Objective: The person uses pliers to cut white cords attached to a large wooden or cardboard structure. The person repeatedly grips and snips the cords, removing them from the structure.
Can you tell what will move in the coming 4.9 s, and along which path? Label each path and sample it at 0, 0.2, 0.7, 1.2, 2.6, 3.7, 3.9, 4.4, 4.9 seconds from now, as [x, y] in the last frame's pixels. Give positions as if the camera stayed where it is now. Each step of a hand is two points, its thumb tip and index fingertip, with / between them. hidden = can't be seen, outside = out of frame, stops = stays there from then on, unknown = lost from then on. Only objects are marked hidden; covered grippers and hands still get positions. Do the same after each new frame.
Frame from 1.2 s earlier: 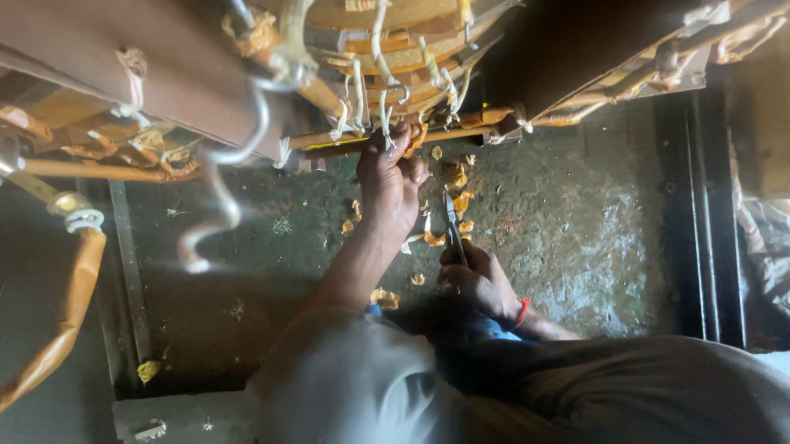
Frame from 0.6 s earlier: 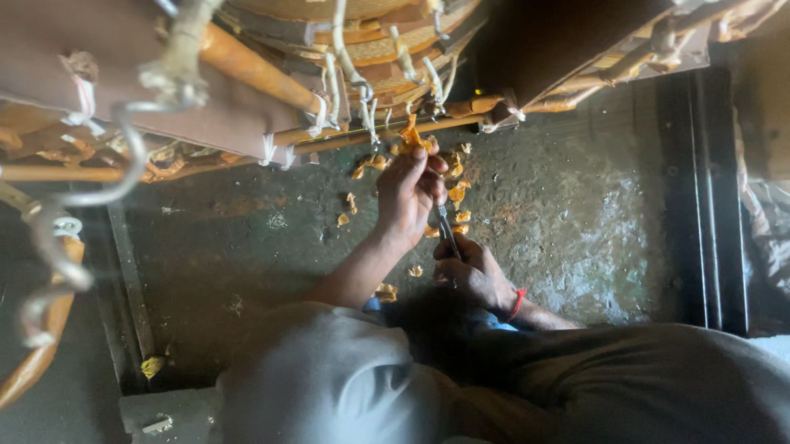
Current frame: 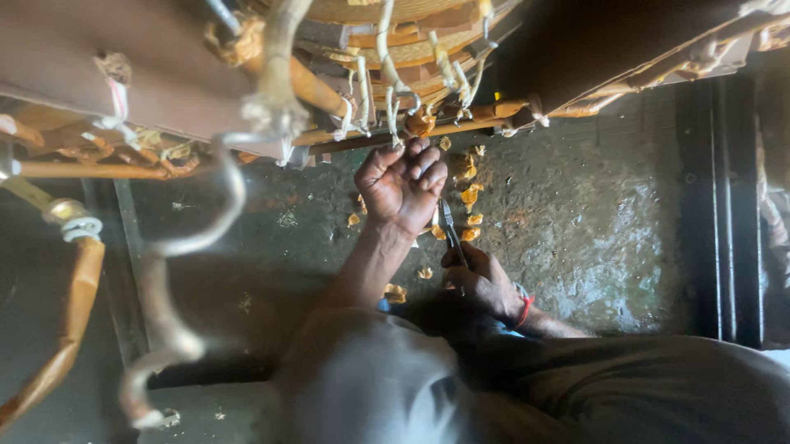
metal cutting pliers: [451, 232] [449, 235] [444, 243] [444, 245] [444, 232] [454, 247] [444, 245] [450, 244] [452, 242]
crumpled orange paper wrapping: [420, 123] [415, 124] [410, 122] [418, 136] [412, 135] [411, 127] [416, 132] [408, 163] [408, 186]
left hand: [396, 153]/[404, 147] [393, 128]/[404, 130] [405, 134]/[412, 139] [414, 148]/[409, 122] [397, 161]/[413, 161] [388, 155]/[404, 147] [393, 119]/[420, 133] [416, 159]/[422, 147] [413, 173]/[411, 187]
right hand: [449, 273]/[445, 265] [451, 276]/[447, 271] [450, 286]/[448, 279] [447, 283]/[441, 276] [450, 285]/[440, 279] [451, 283]/[443, 280] [449, 286]/[441, 282] [449, 282]/[443, 275] [451, 280]/[445, 272]

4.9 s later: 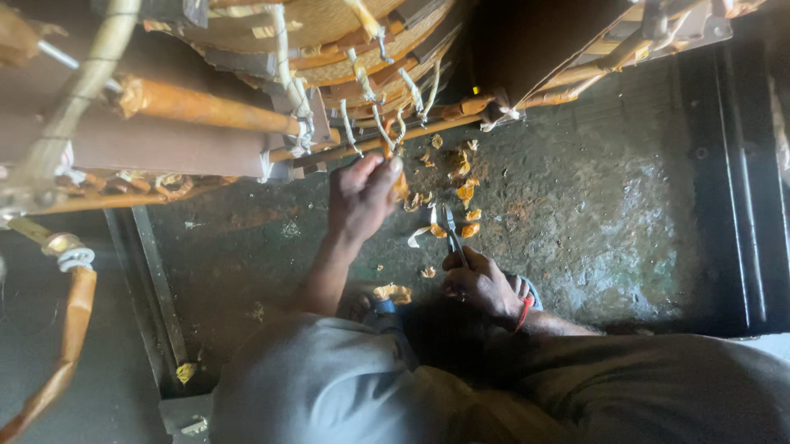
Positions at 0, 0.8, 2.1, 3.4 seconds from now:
metal cutting pliers: [453, 237] [454, 233] [415, 183] [427, 190]
crumpled orange paper wrapping: [400, 185] [397, 233] hidden hidden
left hand: [398, 172]/[400, 185] [412, 147]/[402, 120] [395, 149]/[404, 134] [406, 175]/[413, 150]
right hand: [454, 274]/[448, 267] [453, 273]/[448, 265] [441, 211]/[418, 211] [451, 223]/[432, 230]

